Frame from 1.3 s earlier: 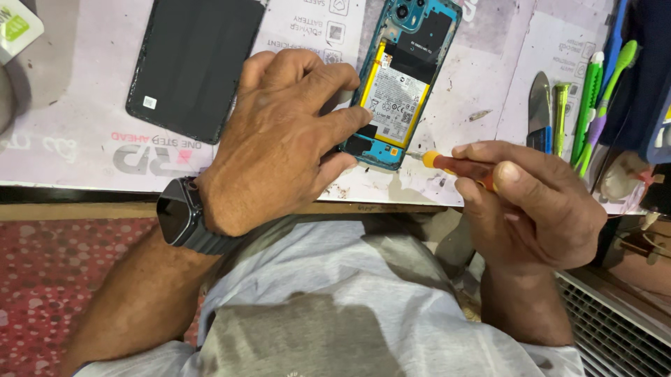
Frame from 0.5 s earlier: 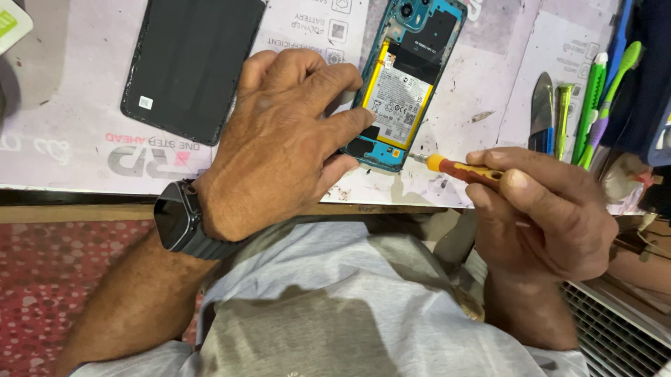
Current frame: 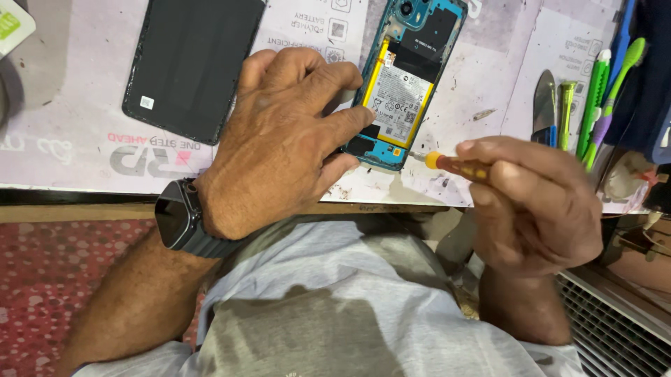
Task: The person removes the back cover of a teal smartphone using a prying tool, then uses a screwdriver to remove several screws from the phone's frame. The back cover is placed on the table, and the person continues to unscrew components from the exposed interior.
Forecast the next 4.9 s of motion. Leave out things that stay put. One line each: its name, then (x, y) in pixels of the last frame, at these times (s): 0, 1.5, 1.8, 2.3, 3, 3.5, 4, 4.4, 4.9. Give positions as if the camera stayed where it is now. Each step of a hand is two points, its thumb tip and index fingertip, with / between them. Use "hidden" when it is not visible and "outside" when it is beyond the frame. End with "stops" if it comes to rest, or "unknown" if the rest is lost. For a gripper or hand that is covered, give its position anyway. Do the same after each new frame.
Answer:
red and yellow screwdriver: (461, 168) (426, 178) (427, 172) (465, 183) (455, 231) (510, 189) (497, 183) (538, 203) (577, 238)
bunch of metal screwdriver bits: hidden hidden hidden hidden (516, 175) (516, 175) (516, 179) (547, 187) (564, 201)
small metal screwdriver bit: (412, 155) (386, 160) (388, 161) (394, 179) hidden hidden hidden (564, 137) (564, 137)
left hand: (352, 163)/(368, 115) (351, 165)/(368, 116) (352, 165)/(368, 117) (370, 184)/(386, 141) (498, 226)/(475, 223) (502, 122)/(510, 115) (484, 163)/(487, 163) (512, 191)/(528, 178) (523, 205)/(541, 182)
right hand: (475, 195)/(493, 176) (421, 215)/(459, 182) (434, 200)/(449, 175) (504, 195)/(523, 173) (442, 239)/(453, 219) (496, 184)/(511, 159) (484, 182)/(501, 166) (515, 185)/(527, 175) (534, 214)/(561, 208)

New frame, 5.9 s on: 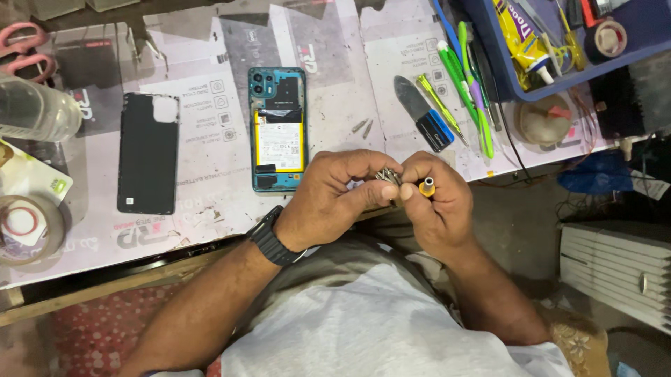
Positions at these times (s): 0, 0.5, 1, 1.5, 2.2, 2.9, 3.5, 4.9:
red and yellow screwdriver: (428, 188) (439, 201) (446, 200) (440, 194) (466, 200) (425, 177) (372, 181) (351, 173)
bunch of metal screwdriver bits: (389, 177) (390, 197) (399, 200) (398, 198) (409, 173) hidden hidden hidden
small metal screwdriver bit: hidden hidden hidden hidden (430, 203) (391, 186) (285, 178) (300, 179)
left hand: (392, 190)/(398, 175) (391, 212)/(397, 207) (395, 210)/(404, 205) (395, 209)/(403, 203) (404, 184)/(409, 167) (393, 194)/(396, 181) (285, 184)/(280, 171) (293, 187)/(288, 169)
right hand: (404, 184)/(406, 186) (402, 210)/(398, 182) (408, 220)/(405, 185) (405, 219)/(411, 193) (428, 211)/(445, 202) (411, 191)/(410, 191) (361, 188)/(363, 175) (356, 185)/(366, 161)

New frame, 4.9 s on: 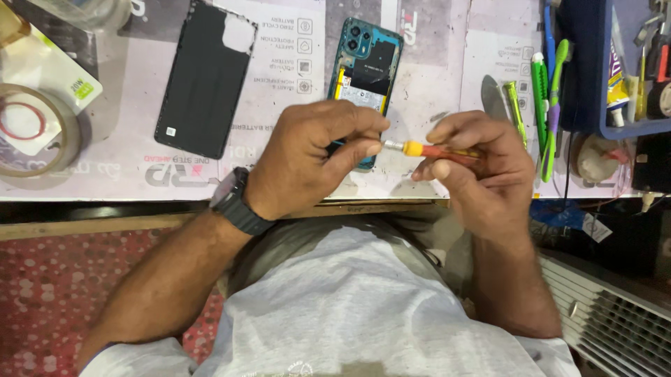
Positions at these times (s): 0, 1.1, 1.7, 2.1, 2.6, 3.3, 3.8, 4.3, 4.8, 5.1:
red and yellow screwdriver: (438, 153) (424, 151) (416, 155) (391, 158) (400, 149) (396, 158) (393, 155) (386, 154) (363, 155) (364, 157)
small metal screwdriver bit: (383, 142) (375, 156) (371, 156) (362, 158) (365, 157) (363, 158) (351, 166) (345, 161) hidden hidden
left hand: (378, 149)/(383, 126) (320, 168)/(336, 130) (321, 169)/(336, 131) (320, 169)/(332, 133) (321, 169)/(334, 133) (321, 170)/(334, 133) (323, 171)/(333, 134) (324, 173)/(333, 134) (327, 171)/(334, 131) (328, 167)/(341, 125)
right hand: (442, 168)/(460, 145) (415, 152)/(460, 131) (407, 161)/(444, 138) (388, 167)/(399, 144) (406, 150)/(425, 129) (390, 168)/(408, 145) (399, 159)/(427, 129) (390, 159)/(413, 133) (377, 165)/(376, 147) (362, 177)/(362, 153)

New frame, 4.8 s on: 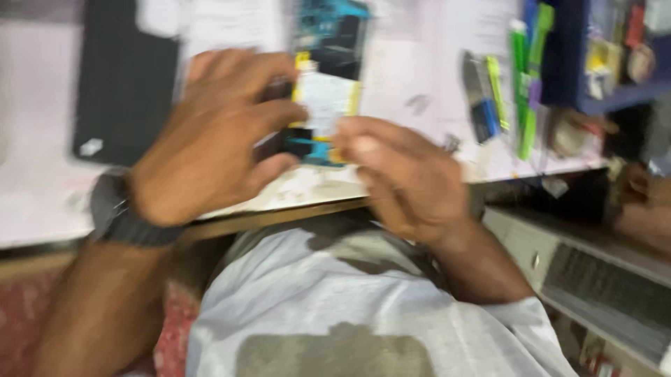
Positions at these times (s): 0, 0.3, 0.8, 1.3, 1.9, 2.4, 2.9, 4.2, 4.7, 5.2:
right hand: (356, 165)/(356, 147) (341, 182)/(343, 159) (334, 178)/(339, 164) (343, 160)/(359, 143) (348, 175)/(356, 135) (350, 168)/(349, 143) (358, 158)/(357, 125) (353, 166)/(356, 148) (349, 169)/(356, 153) (367, 173)/(367, 154)

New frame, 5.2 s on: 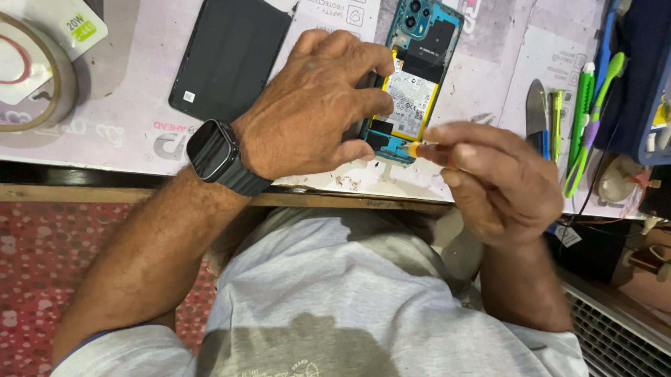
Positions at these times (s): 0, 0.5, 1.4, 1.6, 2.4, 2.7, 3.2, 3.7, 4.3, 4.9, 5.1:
red and yellow screwdriver: (434, 153) (440, 151) (433, 150) (435, 148) (441, 157) (438, 153) (525, 147) (546, 150) (547, 135) (468, 136) (467, 138)
small metal screwdriver bit: (399, 148) (404, 148) (400, 148) (401, 147) (404, 151) (403, 165) (453, 151) (474, 153) (461, 145) (403, 138) (402, 140)
left hand: (365, 164)/(383, 115) (366, 164)/(384, 115) (365, 161)/(383, 115) (364, 161)/(382, 115) (366, 164)/(386, 117) (366, 164)/(385, 116) (419, 144)/(416, 145) (434, 145)/(444, 134) (417, 137)/(433, 124) (365, 139)/(385, 113) (363, 140)/(383, 114)
right hand: (447, 166)/(458, 147) (451, 167)/(464, 147) (429, 165)/(456, 143) (435, 166)/(458, 143) (444, 162)/(467, 142) (443, 158)/(461, 145) (528, 148)/(585, 135) (545, 154)/(606, 141) (547, 138)/(616, 124) (466, 142)/(523, 123) (465, 144)/(520, 126)

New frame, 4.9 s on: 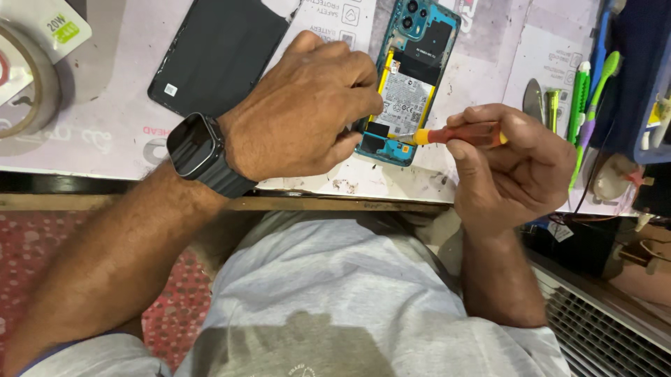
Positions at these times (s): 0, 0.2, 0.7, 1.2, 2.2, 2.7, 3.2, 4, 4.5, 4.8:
red and yellow screwdriver: (459, 134) (458, 136) (456, 138) (430, 147) (431, 138) (406, 138) (404, 139) (401, 144) (414, 147) (408, 150)
left hand: (355, 137)/(376, 110) (354, 138)/(374, 112) (356, 143)/(375, 110) (352, 156)/(370, 111) (350, 157)/(364, 113) (354, 165)/(371, 115) (356, 165)/(372, 113) (350, 154)/(373, 101) (348, 160)/(369, 102) (349, 160)/(370, 102)
right hand: (457, 140)/(514, 121) (456, 142)/(511, 124) (454, 143)/(509, 127) (429, 162)/(459, 141) (430, 142)/(462, 130) (404, 143)/(425, 109) (417, 153)/(421, 115) (417, 147)/(418, 108) (412, 169)/(411, 121) (416, 160)/(418, 125)

